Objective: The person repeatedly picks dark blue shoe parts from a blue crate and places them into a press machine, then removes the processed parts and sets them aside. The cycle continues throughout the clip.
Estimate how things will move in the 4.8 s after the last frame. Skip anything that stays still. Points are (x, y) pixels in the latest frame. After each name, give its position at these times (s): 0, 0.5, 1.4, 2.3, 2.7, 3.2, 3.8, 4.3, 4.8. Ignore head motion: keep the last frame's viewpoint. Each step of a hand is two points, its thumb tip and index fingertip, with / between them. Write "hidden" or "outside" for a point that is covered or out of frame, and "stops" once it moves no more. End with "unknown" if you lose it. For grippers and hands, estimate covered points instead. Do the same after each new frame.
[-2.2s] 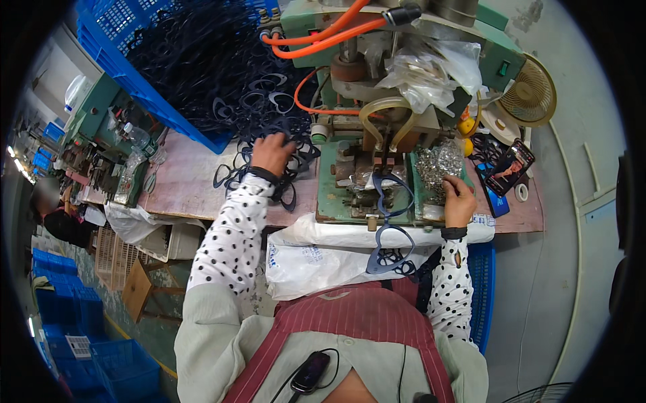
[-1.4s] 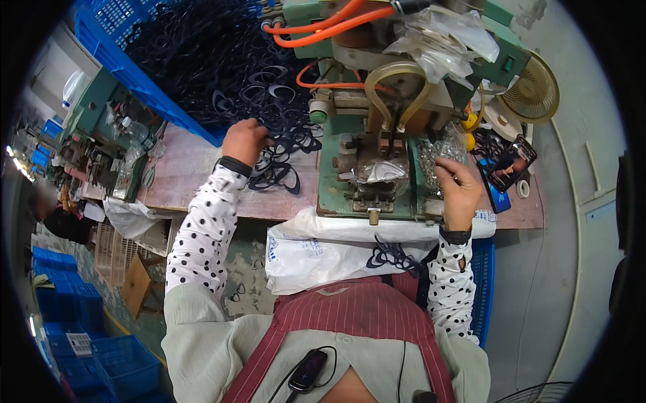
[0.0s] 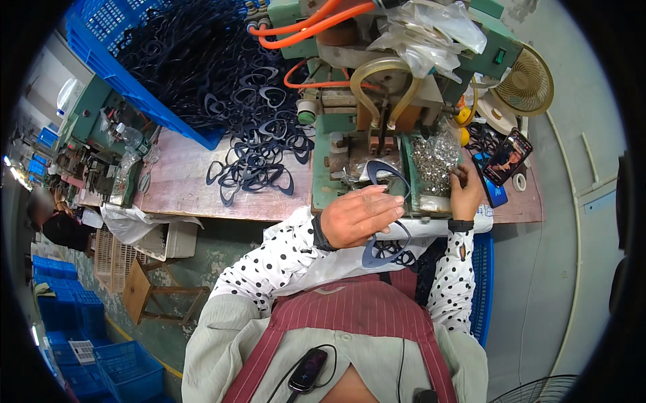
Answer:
dark blue looped plastic part: hidden hidden (242, 158) (246, 163) (240, 210) (212, 207) (302, 184) (391, 213) (387, 213)
dark blue looped plastic part: hidden hidden hidden hidden (289, 243) (265, 230) hidden hidden hidden
left hand: (384, 227)/(401, 209) (375, 226)/(391, 214) (245, 156)/(242, 154) (254, 162)/(260, 144) (250, 225)/(260, 201) (179, 188)/(203, 178) (300, 200)/(301, 183) (385, 226)/(401, 209) (386, 223)/(400, 207)
right hand: (454, 174)/(459, 165) (439, 170)/(442, 169) (448, 170)/(449, 165) (386, 162)/(401, 144) (286, 251)/(281, 218) (265, 239)/(268, 229) (439, 191)/(452, 177) (443, 168)/(446, 164) (446, 170)/(448, 168)

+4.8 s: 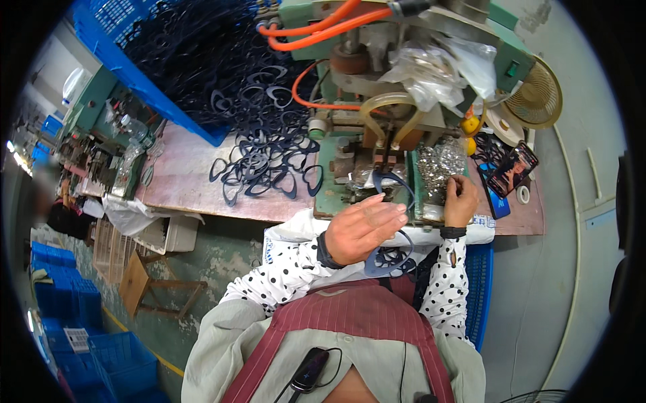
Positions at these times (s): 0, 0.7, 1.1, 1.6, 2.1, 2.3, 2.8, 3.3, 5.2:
dark blue looped plastic part: hidden (300, 148) (361, 181) (380, 220) (392, 224) (392, 225) (394, 221) (394, 221) hidden
dark blue looped plastic part: hidden hidden hidden hidden hidden hidden hidden (255, 156) (394, 222)
left hand: (388, 231)/(403, 217) (293, 158)/(297, 149) (367, 214)/(380, 199) (382, 235)/(400, 224) (386, 238)/(412, 229) (387, 237)/(411, 227) (358, 227)/(368, 212) (267, 144)/(255, 148) (389, 238)/(406, 229)
right hand: (451, 181)/(454, 179) (441, 180)/(441, 175) (409, 174)/(413, 163) (390, 173)/(404, 154) (456, 171)/(465, 161) (441, 185)/(447, 178) (450, 181)/(453, 181) (451, 180)/(454, 175) (446, 180)/(450, 178)

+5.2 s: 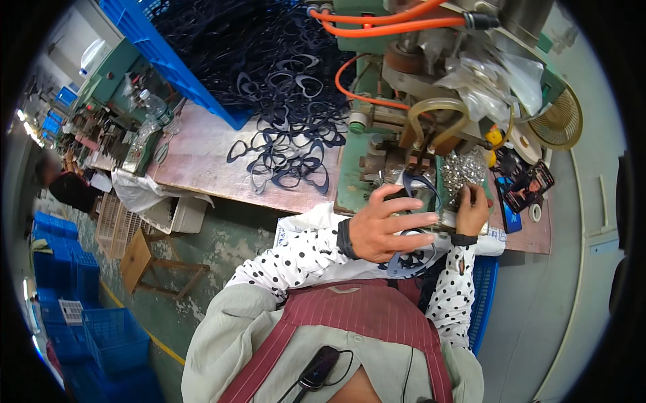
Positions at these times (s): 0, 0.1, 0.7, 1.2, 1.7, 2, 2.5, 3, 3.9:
dark blue looped plastic part: hidden hidden (294, 180) (390, 205) (390, 224) (408, 226) stops
dark blue looped plastic part: hidden hidden hidden hidden hidden hidden (285, 170) (280, 168) (416, 223)
left hand: (407, 239)/(425, 231) (374, 220)/(385, 210) (301, 161)/(297, 163) (375, 205)/(394, 187) (389, 230)/(406, 224) (406, 232)/(421, 225) (392, 229)/(409, 222) (274, 177)/(278, 167) (408, 237)/(425, 221)
right hand: (463, 187)/(466, 185) (466, 187)/(467, 185) (463, 185)/(465, 180) (424, 180)/(436, 162) (413, 171)/(434, 148) (470, 185)/(480, 178) (460, 187)/(462, 187) (468, 187)/(470, 183) (418, 182)/(438, 161)

